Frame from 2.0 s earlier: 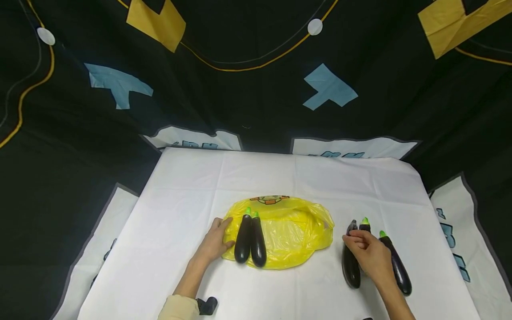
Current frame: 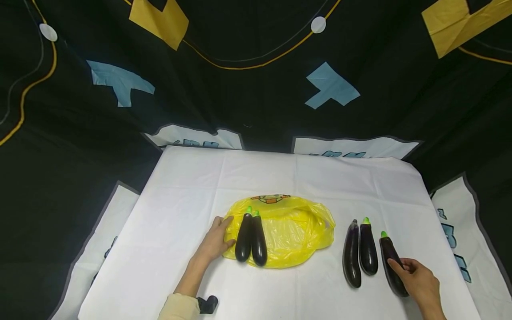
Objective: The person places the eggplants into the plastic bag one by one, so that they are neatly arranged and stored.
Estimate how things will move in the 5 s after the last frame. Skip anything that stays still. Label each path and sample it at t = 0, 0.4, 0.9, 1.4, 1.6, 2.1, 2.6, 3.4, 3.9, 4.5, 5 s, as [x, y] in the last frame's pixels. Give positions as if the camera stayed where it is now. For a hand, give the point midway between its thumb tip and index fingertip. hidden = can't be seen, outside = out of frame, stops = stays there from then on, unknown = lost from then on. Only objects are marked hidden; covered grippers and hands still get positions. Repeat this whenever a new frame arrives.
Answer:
dark purple eggplant with green stem: [393, 265] [393, 266] [393, 265] [391, 261] [391, 260] [389, 259] [385, 258] [379, 254] [357, 241] [331, 234] [312, 232]
right hand: [388, 259] [388, 260] [390, 258] [388, 255] [388, 255] [386, 253] [382, 252] [375, 248] [352, 235] [324, 228] [306, 228]

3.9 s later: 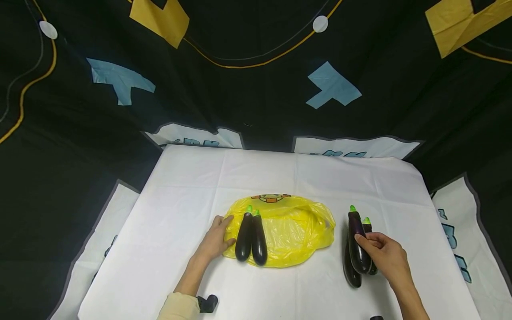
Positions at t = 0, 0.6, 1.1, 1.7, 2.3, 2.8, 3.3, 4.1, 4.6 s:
dark purple eggplant with green stem: [358, 241] [331, 234] [313, 232] [296, 232] [285, 234] [277, 236] [272, 237] stops
right hand: [352, 235] [325, 228] [307, 227] [291, 229] [279, 231] [272, 232] [267, 233] stops

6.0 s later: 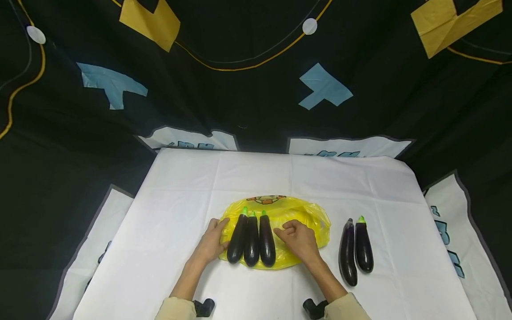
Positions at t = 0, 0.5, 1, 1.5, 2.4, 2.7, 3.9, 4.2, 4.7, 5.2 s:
right hand: [273, 228] [277, 228] [291, 228] [344, 234] [365, 246] [362, 248] stops

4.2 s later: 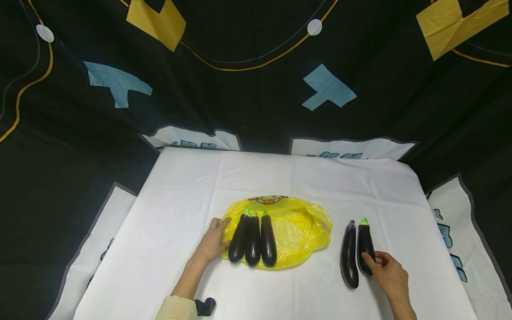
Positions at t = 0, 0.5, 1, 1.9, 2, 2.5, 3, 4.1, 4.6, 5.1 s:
dark purple eggplant with green stem: [366, 247] [365, 247] [365, 247] [367, 247] [367, 247] [368, 242] [366, 241] [349, 240] [334, 238] [334, 234]
right hand: [361, 253] [361, 253] [362, 253] [363, 253] [364, 252] [365, 248] [363, 247] [346, 245] [332, 244] [331, 240]

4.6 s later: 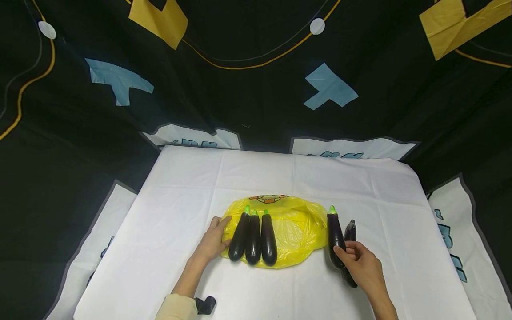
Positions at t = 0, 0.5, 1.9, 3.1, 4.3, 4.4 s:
dark purple eggplant with green stem: [335, 237] [336, 233] [305, 229] [286, 234] [278, 235] [278, 235]
right hand: [332, 243] [332, 239] [301, 236] [283, 239] [275, 240] [274, 240]

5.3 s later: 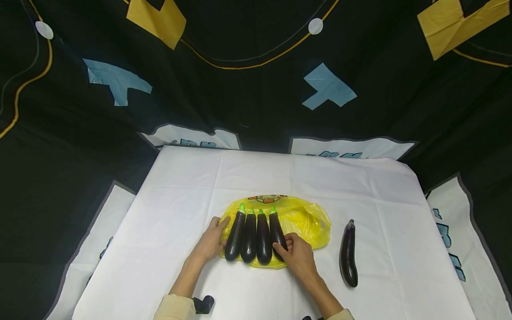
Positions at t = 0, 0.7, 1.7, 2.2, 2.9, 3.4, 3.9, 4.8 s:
right hand: [273, 240] [276, 239] [283, 236] [293, 234] [346, 235] [350, 245] [344, 249] [343, 252]

